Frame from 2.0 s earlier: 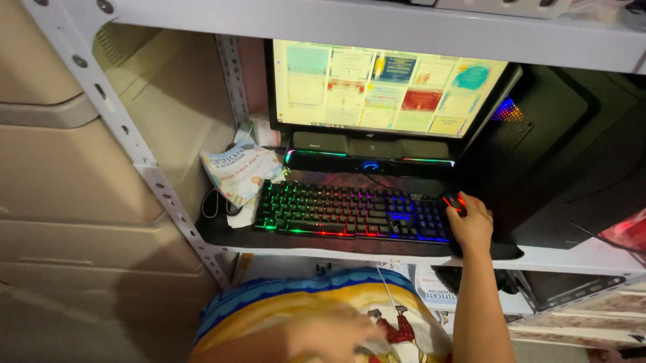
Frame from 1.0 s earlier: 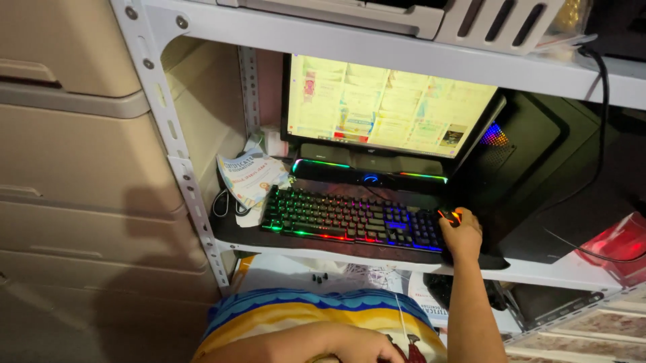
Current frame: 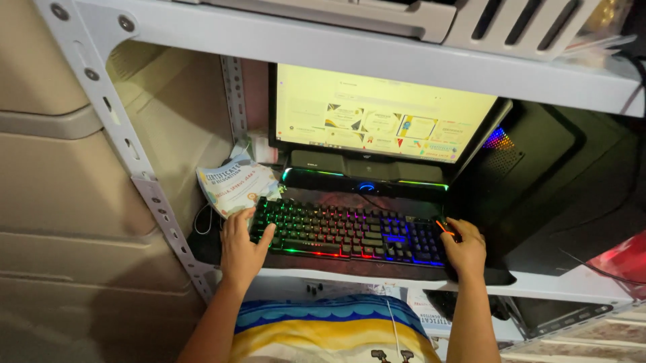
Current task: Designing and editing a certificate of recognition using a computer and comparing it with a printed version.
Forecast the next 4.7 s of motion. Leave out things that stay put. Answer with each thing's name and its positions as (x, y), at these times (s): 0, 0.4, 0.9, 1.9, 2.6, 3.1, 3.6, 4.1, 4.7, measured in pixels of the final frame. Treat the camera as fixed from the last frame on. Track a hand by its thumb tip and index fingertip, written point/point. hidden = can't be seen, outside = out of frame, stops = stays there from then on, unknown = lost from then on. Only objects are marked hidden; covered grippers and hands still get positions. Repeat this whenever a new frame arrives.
left hand: (276, 226)/(255, 210) (279, 228)/(258, 211) (287, 234)/(262, 210) (296, 258)/(287, 221) (295, 254)/(283, 213) (295, 256)/(283, 214) (294, 256)/(284, 214) (296, 257)/(288, 218) (312, 255)/(293, 222)
right hand: (443, 233)/(448, 218) (442, 231)/(447, 218) (440, 229)/(445, 218) (305, 259)/(309, 235) (303, 248)/(307, 244) (314, 252)/(335, 216) (310, 257)/(317, 247) (338, 242)/(339, 244) (340, 242)/(341, 244)

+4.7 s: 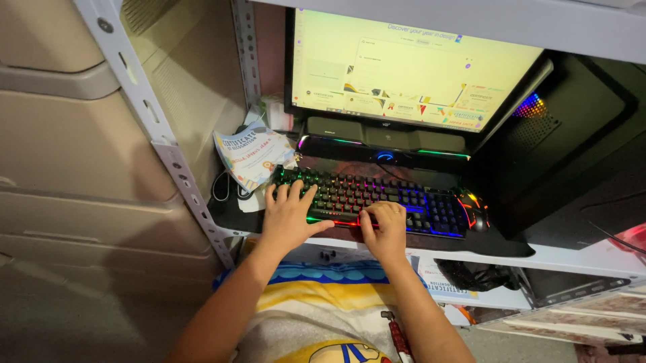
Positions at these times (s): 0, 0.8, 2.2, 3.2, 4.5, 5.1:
right hand: (362, 211)/(363, 213) (372, 201)/(393, 191) (373, 202)/(390, 193) (371, 200)/(391, 197) (372, 205)/(375, 199) (357, 201)/(351, 192)

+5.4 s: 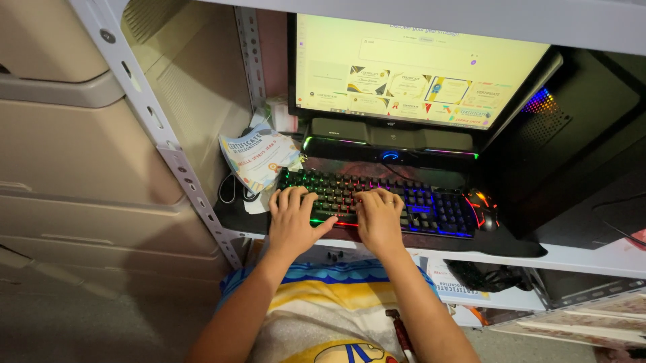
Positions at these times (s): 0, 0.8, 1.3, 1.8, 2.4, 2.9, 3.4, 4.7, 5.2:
left hand: (337, 217)/(315, 198) (336, 219)/(318, 187) (337, 219)/(316, 186) (337, 220)/(321, 198) (336, 221)/(319, 189) (335, 222)/(314, 184) (335, 223)/(315, 185) (335, 223)/(326, 191) (332, 224)/(317, 183)
right hand: (358, 205)/(354, 198) (330, 210)/(332, 208) (349, 219)/(351, 220) (366, 206)/(368, 198) (360, 215)/(364, 210) (361, 214)/(367, 207) (375, 202)/(397, 190) (343, 219)/(345, 214) (325, 221)/(336, 206)

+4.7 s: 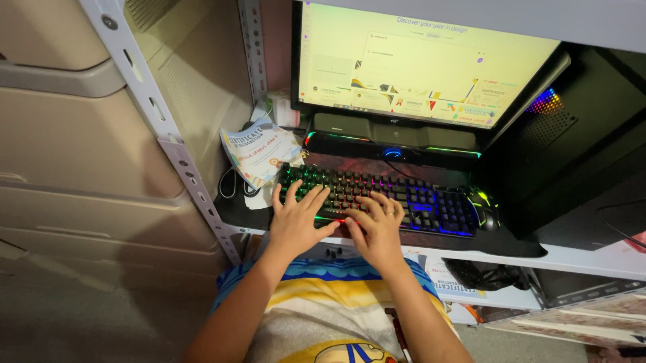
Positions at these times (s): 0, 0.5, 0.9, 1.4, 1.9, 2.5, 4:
black computer mouse with LED lights: (483, 210) (483, 210) (483, 210) (483, 210) (483, 210) (483, 206) (499, 224)
left hand: (337, 222)/(329, 189) (334, 223)/(319, 181) (334, 224)/(318, 181) (335, 223)/(316, 180) (335, 223)/(316, 181) (340, 230)/(323, 206) unknown
right hand: (345, 219)/(347, 213) (327, 220)/(339, 205) (320, 212)/(329, 197) (337, 211)/(351, 192) (384, 205)/(393, 200) (459, 196)/(478, 189) (489, 216)/(499, 210)

